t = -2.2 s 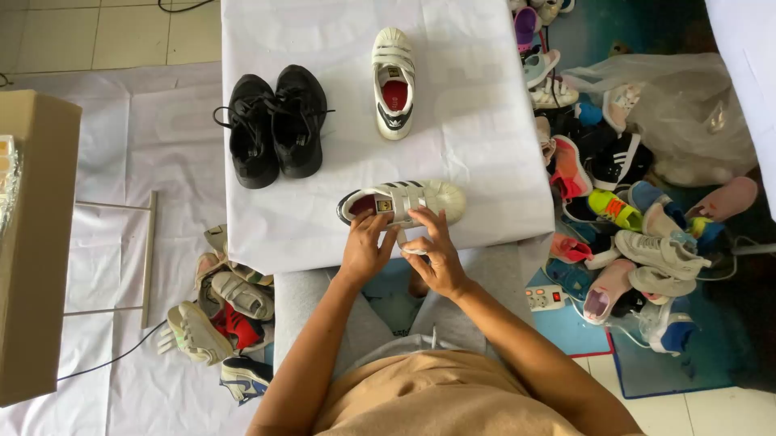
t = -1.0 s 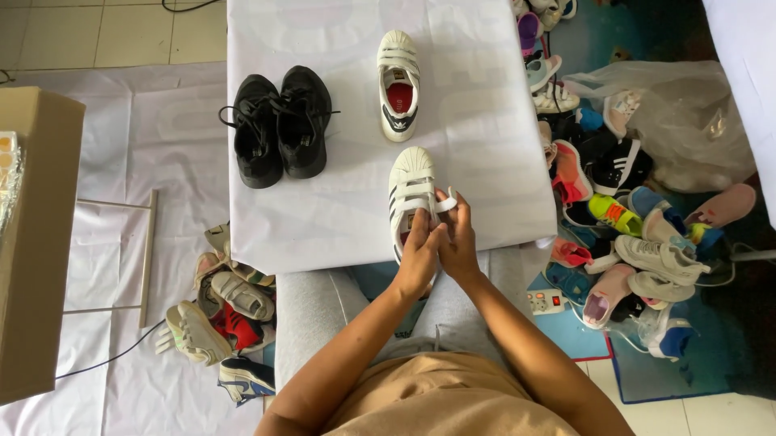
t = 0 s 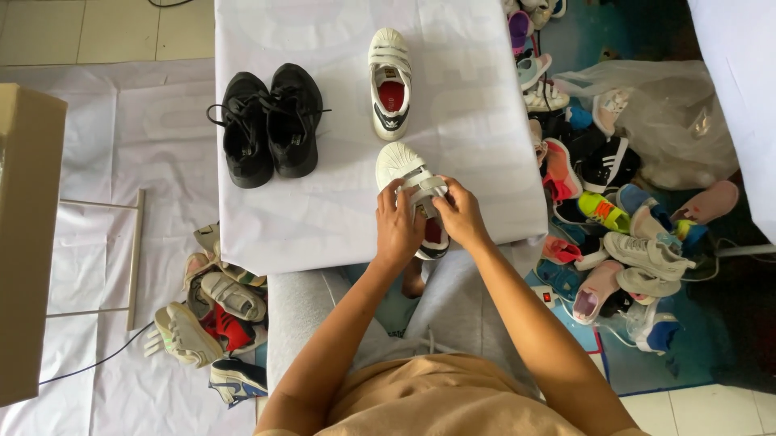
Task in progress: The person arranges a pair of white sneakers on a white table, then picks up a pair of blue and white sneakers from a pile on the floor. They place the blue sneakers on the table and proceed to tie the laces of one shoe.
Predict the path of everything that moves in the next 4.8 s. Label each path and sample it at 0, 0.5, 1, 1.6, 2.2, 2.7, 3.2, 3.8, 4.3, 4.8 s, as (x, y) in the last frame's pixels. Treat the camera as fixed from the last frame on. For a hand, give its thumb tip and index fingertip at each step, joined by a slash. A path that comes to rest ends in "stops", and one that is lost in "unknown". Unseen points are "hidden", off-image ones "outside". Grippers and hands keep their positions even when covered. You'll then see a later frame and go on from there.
white velcro sneaker with black stripes: (412, 199) (414, 200) (415, 199) (402, 205) (401, 212) stops
left hand: (417, 214)/(414, 195) (418, 203)/(414, 201) (418, 198)/(430, 188) (411, 219)/(411, 201) (424, 222)/(412, 195) (423, 224)/(415, 196) (423, 223)/(417, 195) (421, 224)/(419, 196) (420, 224)/(418, 194) (430, 214)/(412, 212)
right hand: (435, 199)/(433, 179) (440, 183)/(438, 176) (441, 184)/(439, 179) (419, 187)/(421, 184) (423, 166)/(413, 171) (415, 175)/(425, 191) (420, 177)/(422, 187) (421, 172)/(421, 178) (414, 177)/(414, 180) (417, 183)/(410, 178)

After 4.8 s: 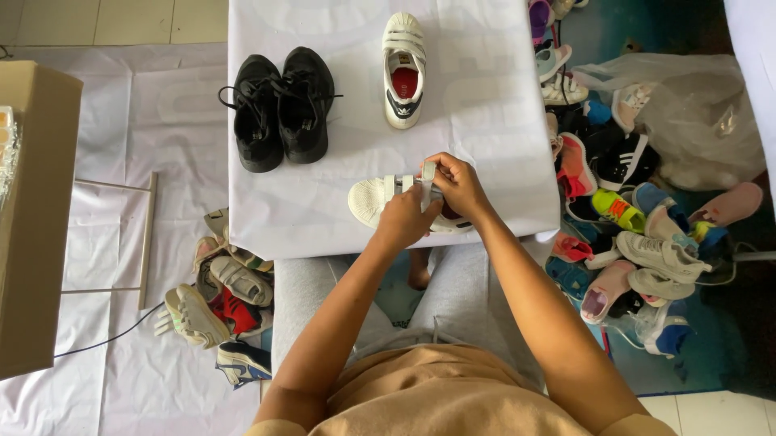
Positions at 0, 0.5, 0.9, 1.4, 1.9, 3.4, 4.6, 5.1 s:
left hand: (441, 204)/(422, 202) (414, 189)/(421, 188) (426, 204)/(425, 191) (424, 208)/(422, 197) (420, 199)/(422, 197) stops
right hand: (429, 173)/(422, 167) (428, 175)/(420, 168) (428, 173)/(421, 167) (426, 177)/(417, 170) (422, 183)/(413, 171) (432, 192)/(412, 175) stops

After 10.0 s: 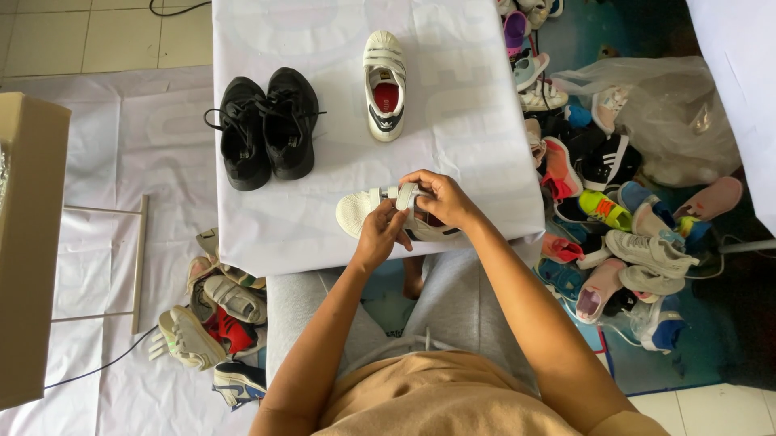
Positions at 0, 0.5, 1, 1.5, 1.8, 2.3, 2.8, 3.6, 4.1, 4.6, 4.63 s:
left hand: (403, 210)/(408, 205) (403, 212)/(409, 207) (403, 211)/(410, 207) (403, 210)/(409, 206) (404, 211)/(410, 207) (407, 211)/(413, 208) (411, 210)/(413, 211) (412, 213)/(414, 210) (425, 225)/(416, 215) (413, 207)/(419, 209) (413, 205)/(419, 209)
right hand: (422, 203)/(402, 182) (423, 201)/(402, 184) (423, 201)/(403, 183) (420, 201)/(403, 182) (420, 199)/(402, 183) (420, 198)/(404, 185) (421, 197)/(408, 187) (425, 202)/(410, 189) stops

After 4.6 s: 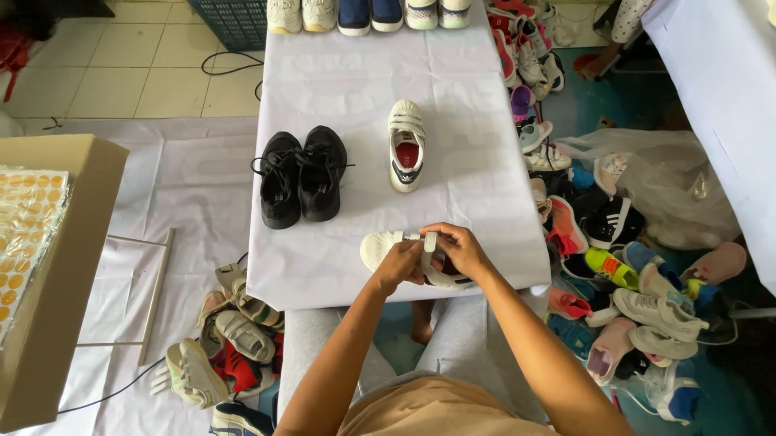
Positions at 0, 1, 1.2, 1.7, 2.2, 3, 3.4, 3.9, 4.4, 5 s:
left hand: (422, 245)/(426, 250) (435, 250)/(438, 256) (433, 251)/(436, 258) (428, 252)/(430, 258) (425, 251)/(427, 251) (422, 256)/(428, 254) (419, 241)/(432, 258) (429, 260)/(439, 266) (435, 265)/(439, 274) (437, 285)/(426, 277)
right hand: (434, 242)/(421, 235) (430, 238)/(424, 236) (435, 227)/(429, 229) (431, 229)/(431, 241) (433, 229)/(427, 229) (433, 240)/(419, 230) (440, 249)/(423, 243) (443, 255)/(426, 252) (440, 260)/(422, 258) (448, 265)/(431, 248)

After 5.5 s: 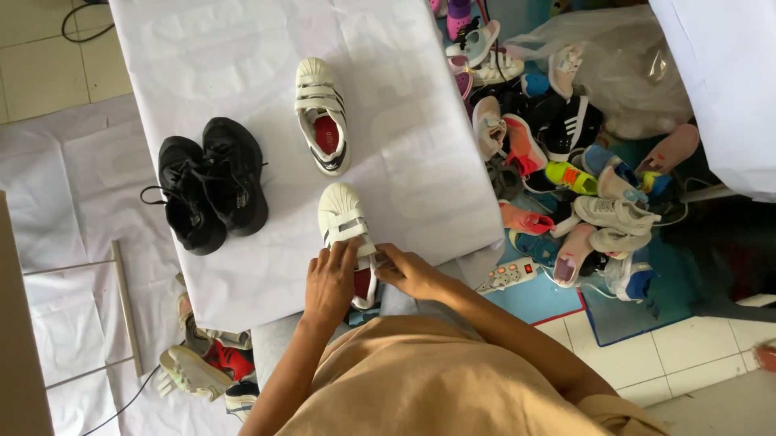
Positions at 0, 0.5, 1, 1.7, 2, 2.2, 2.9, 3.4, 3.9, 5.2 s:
white velcro sneaker with black stripes: (347, 240) (341, 253) (259, 182) (277, 143) stops
white velcro sneaker with black stripes: (321, 116) (321, 116) (318, 135) (316, 137) (314, 134) (310, 131) (293, 150) (281, 212) stops
black lace-up sneaker: (190, 195) (190, 195) (190, 195) (190, 195) (176, 191) (175, 181) (162, 202) (151, 205) stops
black lace-up sneaker: (235, 176) (235, 176) (235, 176) (235, 176) (227, 172) (227, 171) (214, 171) (176, 234) stops
left hand: (349, 260)/(357, 239) (329, 287)/(318, 251) (259, 226)/(239, 190) (287, 173)/(268, 152) (260, 224)/(189, 202) (264, 215)/(220, 200) (290, 224)/(234, 211) (226, 345)/(232, 352) (242, 377)/(231, 367) (225, 346)/(212, 351)
right hand: (375, 274)/(373, 248) (369, 270)/(363, 258) (333, 193)/(329, 167) (342, 199)/(341, 184) (340, 199)/(340, 175) (339, 197)/(337, 172) (357, 208)/(344, 159) (330, 234)/(316, 208) (229, 324)/(210, 320) (194, 316)/(201, 314)

